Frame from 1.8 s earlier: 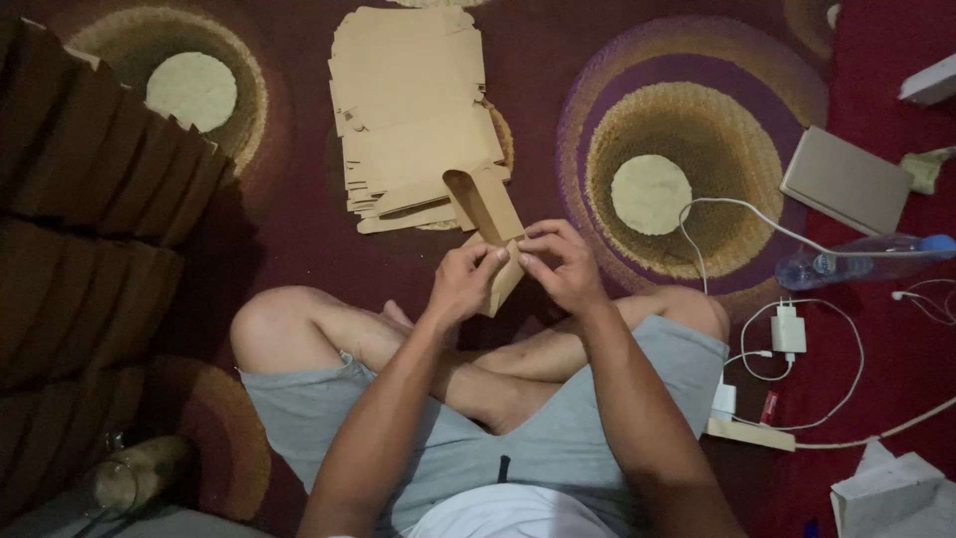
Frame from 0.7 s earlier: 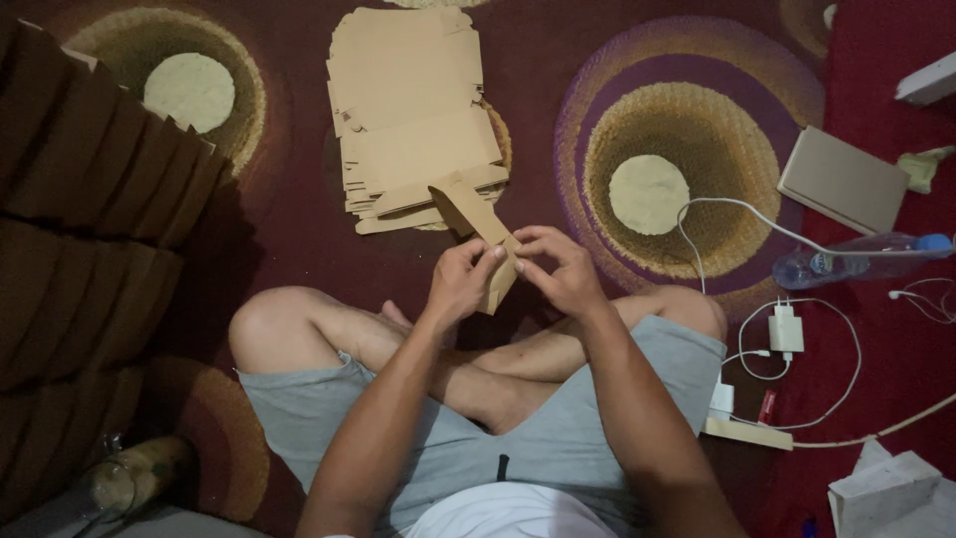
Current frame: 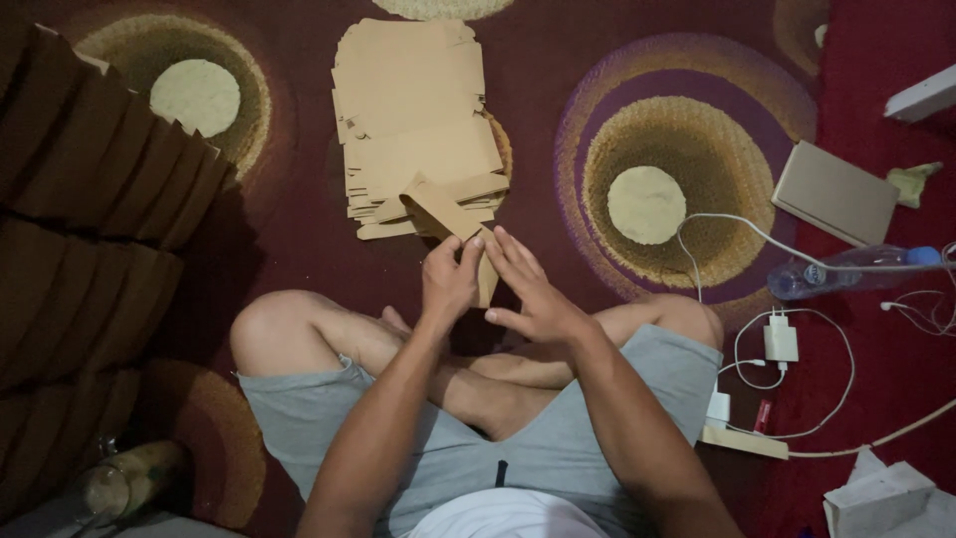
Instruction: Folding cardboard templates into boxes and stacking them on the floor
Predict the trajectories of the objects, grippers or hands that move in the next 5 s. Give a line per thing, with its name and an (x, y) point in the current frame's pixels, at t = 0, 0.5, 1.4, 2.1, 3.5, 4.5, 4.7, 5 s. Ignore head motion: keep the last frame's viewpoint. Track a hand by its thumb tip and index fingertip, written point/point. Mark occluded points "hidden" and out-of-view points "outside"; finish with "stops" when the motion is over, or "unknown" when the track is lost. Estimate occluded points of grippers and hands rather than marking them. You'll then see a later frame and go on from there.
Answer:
folded brown cardboard box: (459, 233) (451, 236) (509, 226) (574, 248) (533, 218) (531, 233) stops
left hand: (475, 241)/(474, 255) (470, 236)/(474, 247) (457, 226)/(428, 203) (509, 282)/(523, 238) (502, 266)/(492, 228) (519, 272)/(499, 237) (513, 269)/(510, 236) (514, 273)/(507, 243)
right hand: (482, 315)/(484, 240) (501, 292)/(502, 255) (567, 248)/(576, 198) (614, 228)/(625, 208) (523, 268)/(530, 241) (524, 270)/(529, 217) (538, 267)/(536, 213) (525, 271)/(530, 216)

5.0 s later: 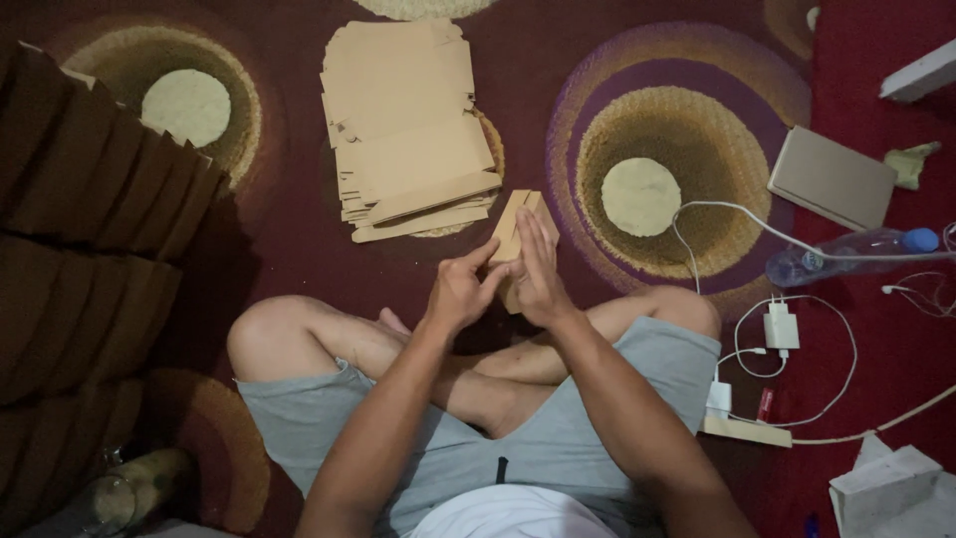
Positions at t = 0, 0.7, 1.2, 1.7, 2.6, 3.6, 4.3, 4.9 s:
folded brown cardboard box: (521, 236) (509, 238) (494, 217) (405, 180) outside hidden hidden hidden
brown cardboard box template: (405, 120) (405, 120) (405, 120) (405, 120) (405, 120) (410, 118) (413, 118) (287, 60)
left hand: (506, 270)/(498, 239) (485, 242)/(474, 229) (486, 247)/(459, 230) (381, 256)/(350, 209) outside (405, 210)/(405, 178) (402, 187)/(401, 183) (334, 186)/(299, 185)
right hand: (516, 267)/(520, 212) (489, 296)/(511, 217) (479, 299)/(485, 236) (519, 253)/(526, 218) (510, 261)/(511, 246) (488, 299)/(483, 274) (493, 305)/(492, 284) (489, 265)/(481, 245)

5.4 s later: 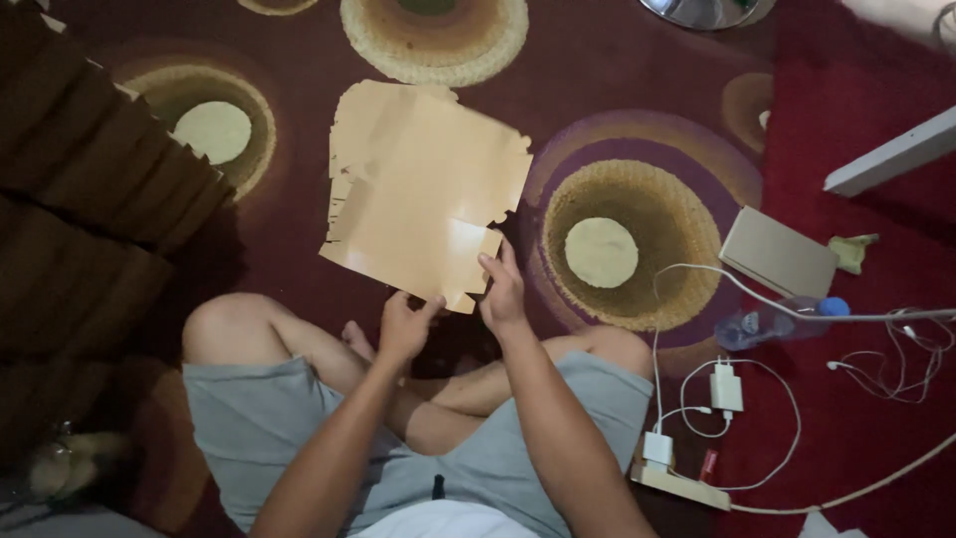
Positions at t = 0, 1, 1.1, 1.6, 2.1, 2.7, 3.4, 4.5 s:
brown cardboard box template: (429, 197) (467, 250) (476, 251) (447, 244) (438, 228) (428, 210) (410, 227) (389, 222)
left hand: (442, 298)/(436, 298) (437, 292)/(397, 262) (401, 288)/(364, 255) (391, 311)/(385, 290) (421, 303)/(415, 291) (381, 281)/(377, 274) (451, 313)/(439, 295) (434, 304)/(431, 302)
right hand: (483, 254)/(495, 230) (526, 278)/(522, 251) (523, 279)/(516, 259) (485, 265)/(495, 247) (475, 266)/(489, 247) (482, 261)/(478, 250) (460, 283)/(461, 272) (445, 297)/(445, 284)

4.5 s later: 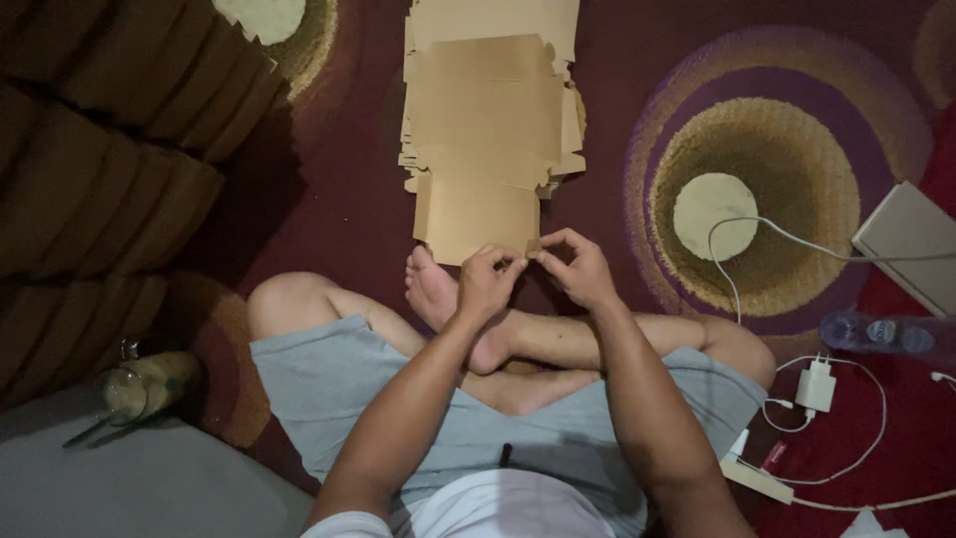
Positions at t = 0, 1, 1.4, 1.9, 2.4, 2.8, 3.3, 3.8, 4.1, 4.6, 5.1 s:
brown cardboard box template: (484, 157) (491, 162) (496, 165) (488, 164) (482, 155) (482, 155) (482, 155) (489, 155) (539, 138) (561, 125) (575, 114)
left hand: (525, 263)/(522, 260) (529, 266)/(531, 263) (533, 267)/(535, 264) (524, 260)/(523, 248) (472, 305)/(458, 313) (483, 361)/(464, 354) (467, 300)/(462, 309) (445, 214)/(435, 201) (505, 203)/(500, 183) (522, 205)/(520, 173) (532, 181)/(530, 152)
right hand: (539, 256)/(540, 240) (533, 258)/(534, 252) (533, 260)/(537, 255) (559, 250)/(572, 243) (489, 342)/(506, 316) (495, 407)/(526, 381) (515, 367)/(512, 335) (508, 257)/(512, 229) (512, 248)/(523, 239) (539, 229)/(547, 224) (546, 218)/(552, 211)

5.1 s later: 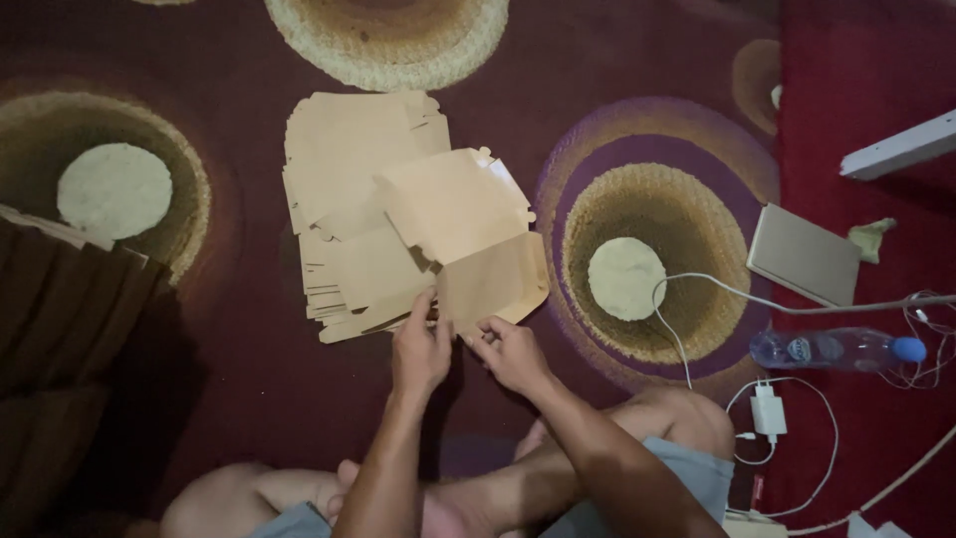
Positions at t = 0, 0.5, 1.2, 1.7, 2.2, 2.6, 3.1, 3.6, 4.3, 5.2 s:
brown cardboard box template: (469, 239) (482, 235) (494, 234) (506, 234) (509, 235) (501, 233) (498, 234) (499, 233) (479, 240) (475, 250)
left hand: (445, 317)/(436, 287) (452, 316)/(454, 284) (462, 314)/(458, 306) (465, 313)/(466, 312) (468, 321)/(468, 320) (470, 323)/(471, 321) (475, 327)/(473, 324) (475, 330)/(474, 325) (463, 319)/(452, 320) (428, 308)/(420, 305)
right hand: (471, 341)/(475, 329) (476, 331)/(481, 325) (481, 326)/(482, 320) (485, 321)/(484, 314) (488, 319)/(484, 310) (484, 321)/(484, 311) (484, 324)/(485, 316) (480, 322)/(475, 319) (463, 338)/(455, 308) (545, 275)/(548, 256)

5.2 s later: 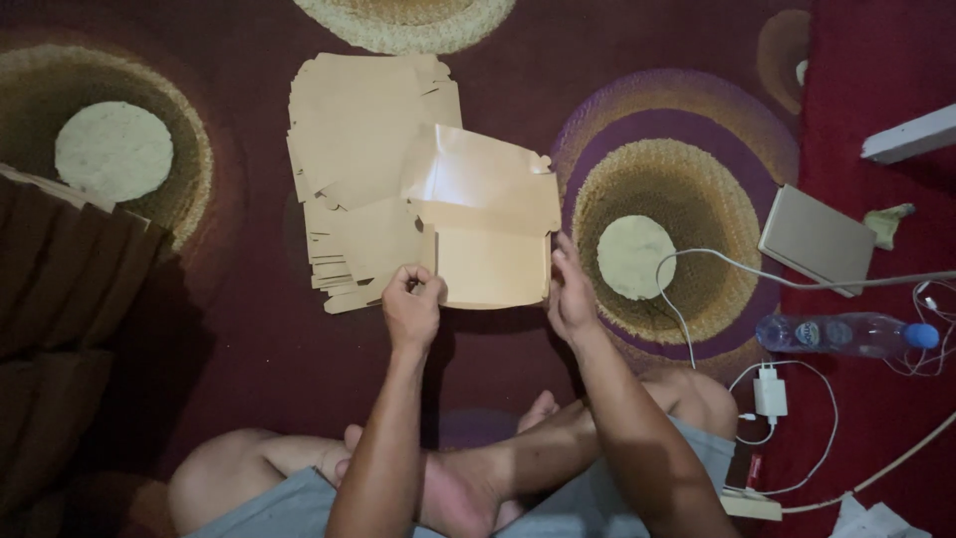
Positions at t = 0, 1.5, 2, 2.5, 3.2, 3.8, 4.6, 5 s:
brown cardboard box template: (487, 224) (477, 233) (504, 223) (507, 223) (485, 228) (498, 240) (540, 265) (543, 270)
left hand: (438, 282)/(430, 278) (456, 310)/(458, 300) (474, 284)/(468, 275) (501, 290)/(495, 277) (483, 284)/(479, 288) (468, 281)/(464, 270) (492, 287)/(496, 280) (493, 286)/(496, 277)
right hand: (558, 251)/(560, 233) (501, 297)/(503, 278) (511, 278)/(505, 269) (520, 273)/(514, 265) (482, 318)/(484, 283) (511, 281)/(510, 277) (504, 278)/(507, 275) (511, 276)/(516, 270)

